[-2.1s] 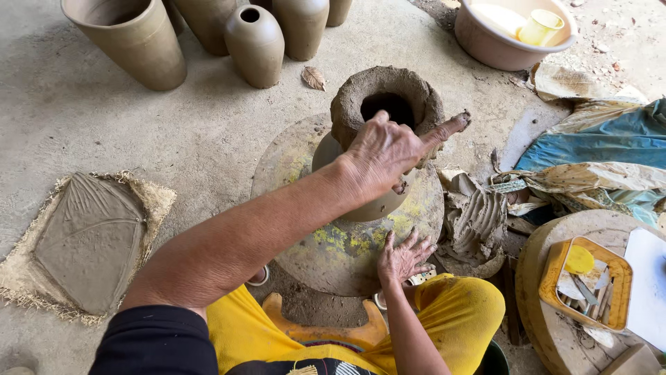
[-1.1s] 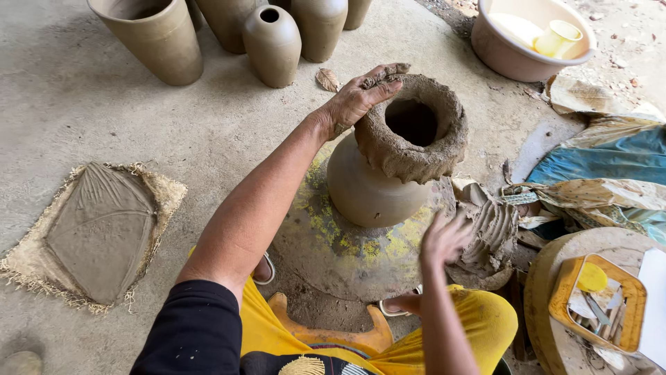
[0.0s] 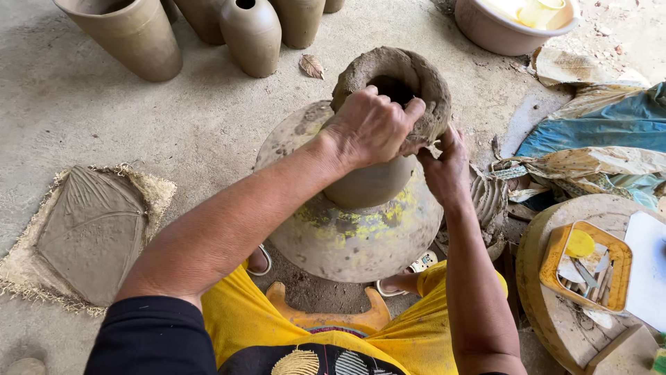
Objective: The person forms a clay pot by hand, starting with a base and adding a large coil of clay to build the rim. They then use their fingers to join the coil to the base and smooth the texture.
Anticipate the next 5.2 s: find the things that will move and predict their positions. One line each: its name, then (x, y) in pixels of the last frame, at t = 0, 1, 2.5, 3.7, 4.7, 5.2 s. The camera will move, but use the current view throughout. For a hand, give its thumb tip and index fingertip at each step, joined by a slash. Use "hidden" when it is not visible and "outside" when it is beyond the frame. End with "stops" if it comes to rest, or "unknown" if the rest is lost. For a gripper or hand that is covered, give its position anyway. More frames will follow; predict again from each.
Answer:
small lump of wet clay: hidden hidden (423, 162) (429, 150) (363, 204) (421, 184)
left hand: (401, 115)/(402, 111) (390, 117)/(397, 99) (403, 118)/(378, 123) (396, 115)/(394, 110) (429, 118)/(410, 115) (393, 131)/(386, 106)
right hand: (415, 148)/(418, 126) (427, 122)/(426, 103) (422, 145)/(429, 132) (426, 132)/(425, 106) (358, 188)/(369, 178) (423, 173)/(422, 176)

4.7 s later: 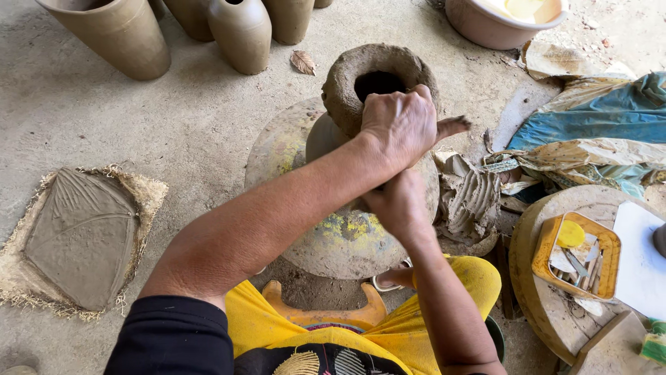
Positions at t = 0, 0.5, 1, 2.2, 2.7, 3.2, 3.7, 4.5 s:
small lump of wet clay: (361, 203) (419, 183) (420, 166) (471, 205) hidden hidden hidden hidden
left hand: (428, 116)/(409, 113) (393, 129)/(385, 104) (399, 107)/(387, 114) (253, 118)/(245, 95) (269, 132)/(261, 115) (323, 109)/(304, 69) (402, 153)/(330, 85) (327, 99)/(302, 58)
right hand: (357, 187)/(367, 176) (421, 171)/(420, 175) (413, 150)/(426, 127) (493, 182)/(486, 162) (511, 210)/(549, 185) (523, 84)/(478, 62) (425, 53)/(420, 33) (446, 74)/(455, 61)

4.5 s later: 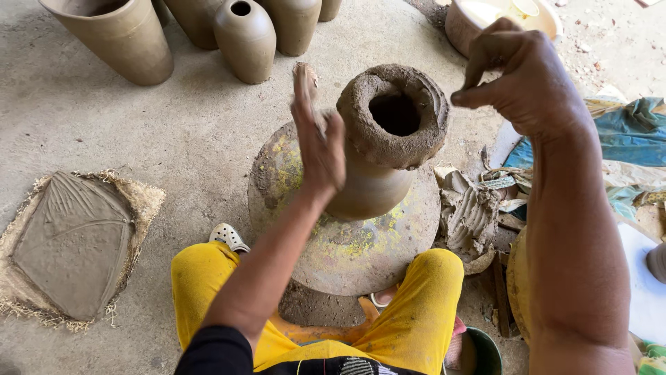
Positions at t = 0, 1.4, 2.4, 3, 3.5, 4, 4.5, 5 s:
clay pot with thick coil rim: (383, 144) (381, 146) (382, 144) (378, 140) (364, 135) (364, 135) (367, 149) (372, 149)
left hand: (333, 115)/(306, 72) (318, 83)/(332, 61) (401, 172)/(341, 103) (369, 162)/(331, 98) (287, 131)/(240, 94) (311, 58)/(284, 9) (383, 101)/(374, 62) (375, 89)/(393, 47)
right hand: (450, 94)/(459, 82) (394, 60)/(395, 46) (409, 72)/(406, 67) (445, 144)/(449, 137) outside/(648, 161) (473, 204)/(484, 191) (382, 216)/(395, 200) (361, 233)/(377, 220)

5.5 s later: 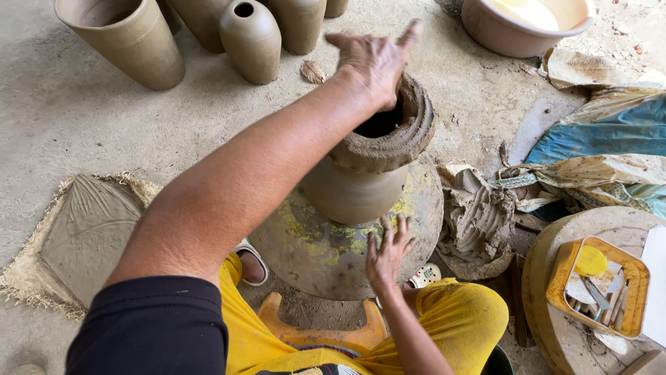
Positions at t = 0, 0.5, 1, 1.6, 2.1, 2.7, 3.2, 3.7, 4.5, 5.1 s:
left hand: (374, 86)/(405, 26) (375, 83)/(423, 31) (382, 94)/(429, 34) (380, 86)/(431, 34) (374, 78)/(425, 34) (376, 91)/(422, 39) (373, 85)/(426, 40) (378, 85)/(430, 37) (374, 92)/(412, 29) (374, 92)/(410, 30)
right hand: (372, 230)/(385, 215) (382, 233)/(401, 221) (394, 220)/(410, 207) (394, 220)/(412, 211) (393, 223)/(412, 211) (387, 227)/(406, 217) (392, 224)/(413, 214) stops

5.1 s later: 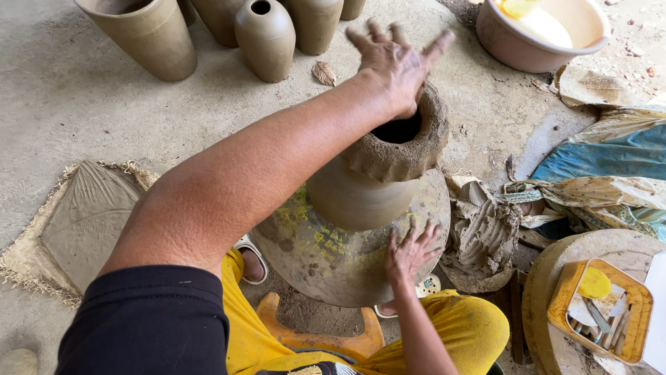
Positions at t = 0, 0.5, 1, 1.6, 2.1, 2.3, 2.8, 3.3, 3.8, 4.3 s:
left hand: (390, 94)/(432, 33) (401, 89)/(445, 54) (403, 90)/(446, 39) (394, 92)/(438, 31) (400, 94)/(464, 43) (398, 102)/(436, 38) (407, 99)/(462, 47) (405, 95)/(454, 56) (396, 88)/(444, 38) (399, 113)/(439, 35)
right hand: (394, 228)/(417, 217) (377, 240)/(402, 230) (388, 229)/(413, 219) (395, 225)/(423, 214) (377, 238)/(410, 227) (402, 218)/(430, 205) (393, 228)/(423, 218) (400, 221)/(429, 204) (382, 231)/(411, 218) (386, 238)/(414, 228)

